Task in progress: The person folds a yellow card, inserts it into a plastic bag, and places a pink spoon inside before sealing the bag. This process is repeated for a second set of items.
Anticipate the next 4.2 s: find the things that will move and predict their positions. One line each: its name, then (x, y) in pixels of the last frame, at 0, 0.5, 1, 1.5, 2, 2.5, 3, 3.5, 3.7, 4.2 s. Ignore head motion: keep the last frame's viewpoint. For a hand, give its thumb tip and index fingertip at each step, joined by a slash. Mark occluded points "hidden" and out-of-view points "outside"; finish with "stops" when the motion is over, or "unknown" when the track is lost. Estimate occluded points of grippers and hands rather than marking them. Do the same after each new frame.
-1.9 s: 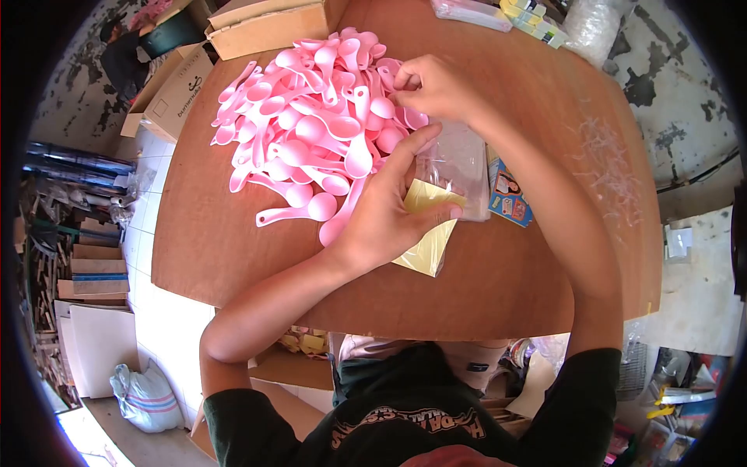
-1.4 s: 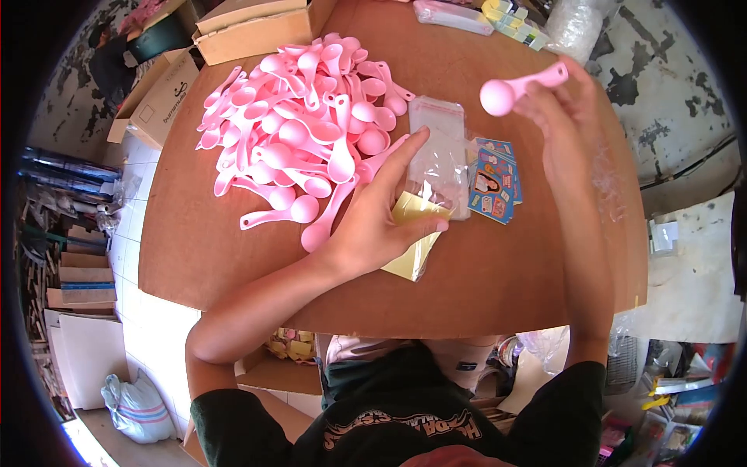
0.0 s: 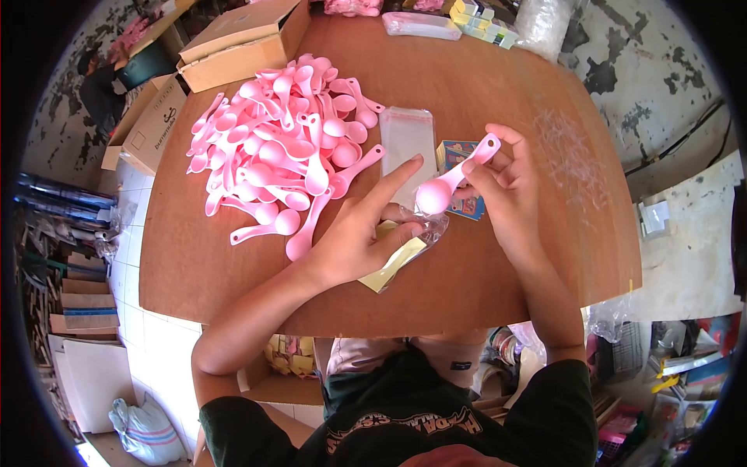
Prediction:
pink plastic spoon: (456, 175) (458, 177) (450, 180) (451, 187) (438, 222) (436, 218) (478, 161) (436, 199) (424, 208) (428, 191)
clear plastic bag: (404, 245) (408, 250) (402, 246) (404, 254) (402, 240) (403, 233) (409, 227) (408, 231) (406, 230) (410, 221)
left hand: (418, 232)/(417, 162) (418, 226)/(414, 159) (415, 224)/(409, 161) (411, 230)/(409, 169) (409, 220)/(398, 155) (410, 219)/(393, 158) (408, 224)/(397, 157) (416, 223)/(404, 160) (411, 219)/(403, 163) (397, 201)/(400, 173)
right hand: (467, 166)/(485, 131) (466, 175)/(489, 135) (459, 175)/(477, 135) (461, 181)/(482, 141) (442, 217)/(441, 168) (441, 216)/(440, 166) (498, 156)/(520, 120) (454, 188)/(463, 157) (444, 188)/(445, 165) (458, 162)/(461, 145)

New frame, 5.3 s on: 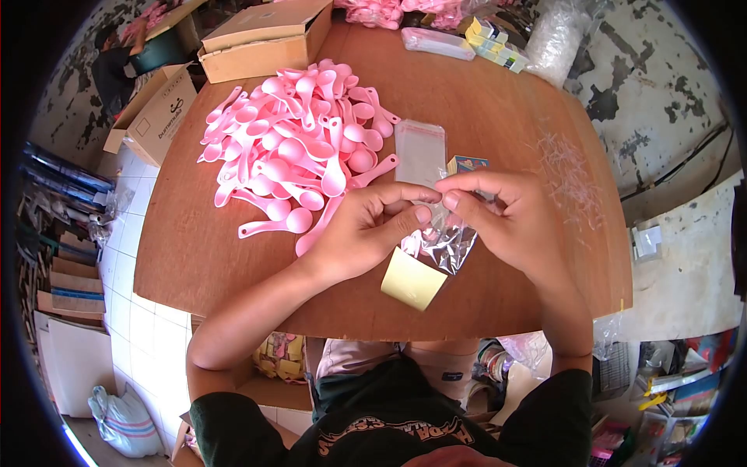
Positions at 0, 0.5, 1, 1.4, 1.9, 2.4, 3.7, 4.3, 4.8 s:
pink plastic spoon: (414, 243) (417, 250) (420, 256) (421, 261) (424, 269) (429, 274) (430, 231) (414, 208) (432, 225)
clear plastic bag: (431, 255) (425, 265) (422, 276) (432, 266) (430, 278) (434, 283) (441, 225) (425, 219) (439, 240)
yellow-backed card: (413, 280) (404, 290) (404, 300) (409, 294) (414, 302) (417, 306) (431, 252) (424, 239) (435, 255)
left hand: (428, 215)/(441, 197) (427, 235)/(439, 210) (421, 252)/(442, 214) (416, 244)/(437, 208) (422, 249)/(444, 214) (426, 255)/(451, 221) (428, 215)/(427, 181) (429, 228)/(434, 201) (432, 212)/(440, 209)
right hand: (451, 202)/(440, 190) (453, 213)/(454, 200) (455, 231)/(463, 224) (483, 197)/(481, 192) (461, 221)/(463, 214) (462, 219)/(463, 217) (469, 206)/(460, 177) (442, 177)/(435, 172) (463, 216)/(456, 210)

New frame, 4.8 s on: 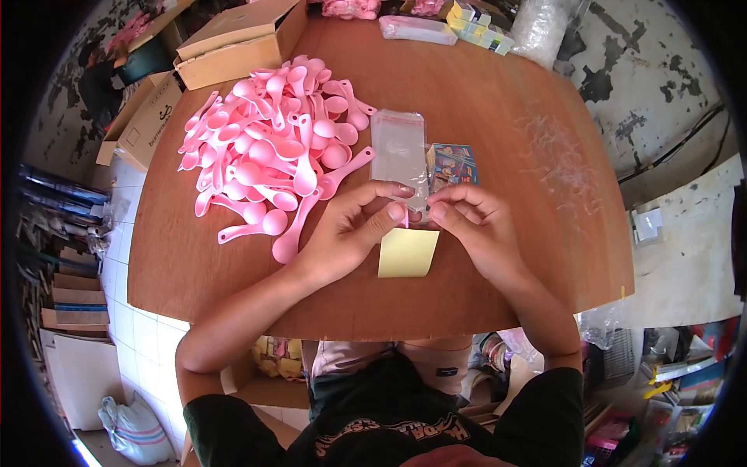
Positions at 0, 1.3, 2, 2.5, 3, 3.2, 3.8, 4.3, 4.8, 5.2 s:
clear plastic bag: hidden hidden hidden (407, 169) (401, 167) (400, 168) (399, 175) (374, 208) (392, 214) (379, 202)
left hand: (400, 207)/(412, 202) (381, 205)/(401, 212) (336, 401)/(356, 389) (343, 415)/(352, 389) (365, 203)/(372, 191) (361, 206)/(366, 192) (372, 211)/(372, 193) (370, 207)/(370, 191) (374, 212)/(377, 187) (360, 257)/(381, 236)
right hand: (436, 209)/(429, 203) (454, 220)/(443, 220) (456, 215)/(459, 186) (418, 198)/(418, 187) (408, 201)/(407, 196) (407, 198)/(401, 193) (401, 216)/(406, 218) (460, 216)/(457, 190) (424, 197)/(426, 172) (407, 165)/(402, 165)

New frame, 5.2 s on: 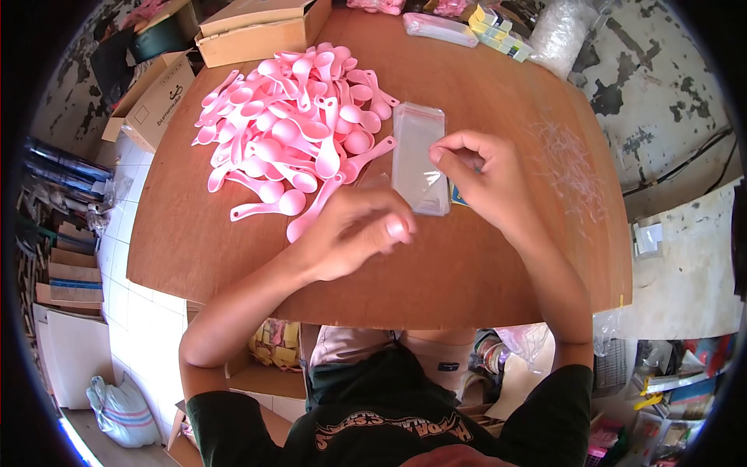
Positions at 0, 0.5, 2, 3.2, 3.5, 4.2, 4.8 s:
clear plastic bag: (409, 187) (387, 234) (391, 255) (405, 165) (411, 223) (425, 232) (419, 232)
yellow-backed card: (474, 182) (474, 182) (455, 167) (407, 219) (467, 161) (449, 184) (433, 210)
left hand: (391, 236)/(407, 220) (388, 185)/(394, 169) (416, 235)/(432, 210) (409, 204)/(405, 161) (410, 216)/(415, 188) (417, 220)/(421, 174) (415, 222)/(421, 182)
right hand: (436, 154)/(430, 154) (425, 287)/(426, 263) (499, 160)/(490, 156) (463, 183)/(441, 187) (512, 155)/(501, 154) (493, 169)/(481, 167) (465, 193)/(459, 186)

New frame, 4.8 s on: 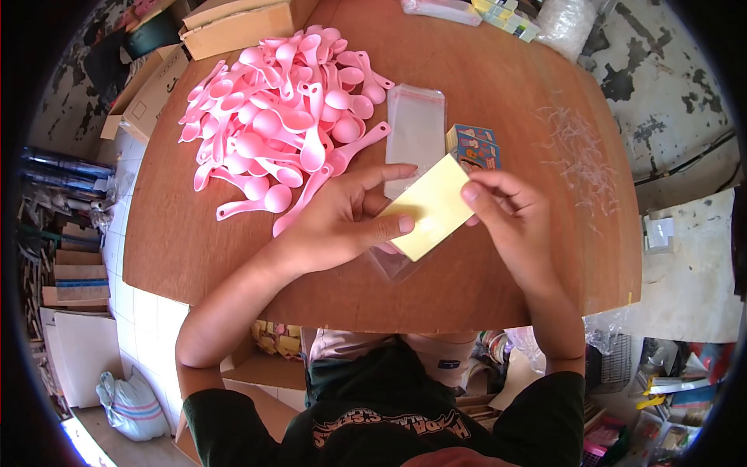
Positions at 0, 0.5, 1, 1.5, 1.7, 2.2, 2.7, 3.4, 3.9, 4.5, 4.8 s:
pink plastic spoon: (357, 146) (357, 146) (357, 146) (357, 146) (357, 146) (357, 146) (357, 146) (358, 150) (383, 146) (500, 234) (475, 247)
clear plastic bag: (411, 233) (392, 241) (392, 245) (395, 240) (397, 240) (395, 243) (367, 257) (392, 241) (405, 246) (408, 234) (416, 244)
yellow-backed card: (427, 207) (384, 246) (401, 227) (401, 229) (403, 230) (389, 252) (362, 264) (387, 253) (391, 257) (392, 249) (398, 256)
left hand: (406, 222)/(414, 175) (407, 220)/(413, 187) (414, 228)/(420, 201) (414, 231)/(422, 204) (414, 230)/(422, 203) (416, 233)/(435, 194) (412, 237)/(417, 166) (412, 243)/(417, 210) (414, 247)/(429, 204) (414, 244)/(427, 208) (419, 254)/(434, 216)
right hand: (464, 189)/(458, 180) (429, 229)/(420, 222) (448, 204)/(438, 194) (447, 213)/(447, 195) (444, 224)/(443, 206) (436, 252)/(432, 224) (409, 251)/(397, 229) (386, 150)/(378, 130) (419, 141)/(416, 136) (531, 191)/(517, 191) (494, 205)/(481, 204)

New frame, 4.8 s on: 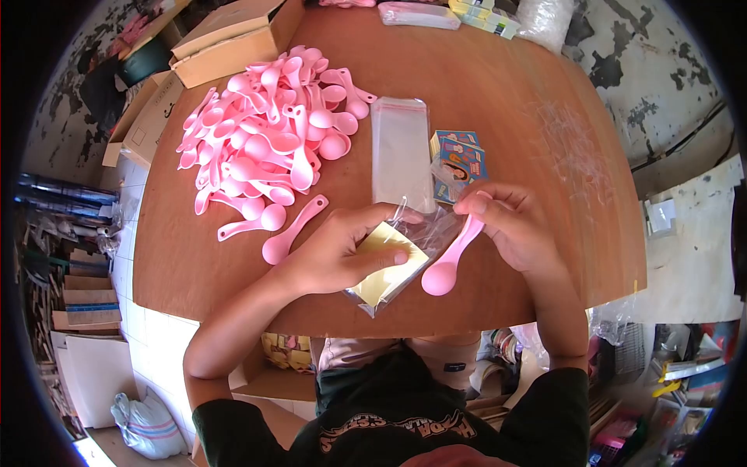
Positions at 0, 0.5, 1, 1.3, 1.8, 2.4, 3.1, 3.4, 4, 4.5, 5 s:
pink plastic spoon: (458, 249) (498, 186) (460, 205) (467, 211) (445, 221) (420, 242) (504, 73) (384, 220) (394, 270) (394, 276) (395, 250)
clear plastic bag: (400, 251) (406, 251) (397, 261) (391, 259) (395, 269) (403, 264) (483, 67) (384, 203) (383, 281) (373, 299) (387, 254)
yellow-backed card: (384, 264) (389, 260) (388, 269) (381, 266) (382, 276) (390, 282) (444, 83) (364, 243) (369, 302) (362, 314) (376, 284)
left hand: (404, 260)/(417, 222) (405, 253)/(416, 217) (407, 262)/(414, 216) (405, 255)/(412, 209) (409, 263)/(422, 218) (414, 270)/(423, 217) (388, 228)/(358, 154) (342, 210)/(335, 150) (399, 232)/(412, 208) (391, 253)/(406, 228) (376, 222)/(390, 194)
right hand: (473, 207)/(461, 207) (554, 165)/(536, 158) (511, 176)/(492, 170) (518, 178)/(497, 171) (488, 189)/(468, 186) (448, 218)/(445, 204) (536, 23)/(526, 11) (421, 150)/(411, 133) (413, 213)/(415, 201) (422, 230)/(428, 223) (485, 135)/(484, 148)

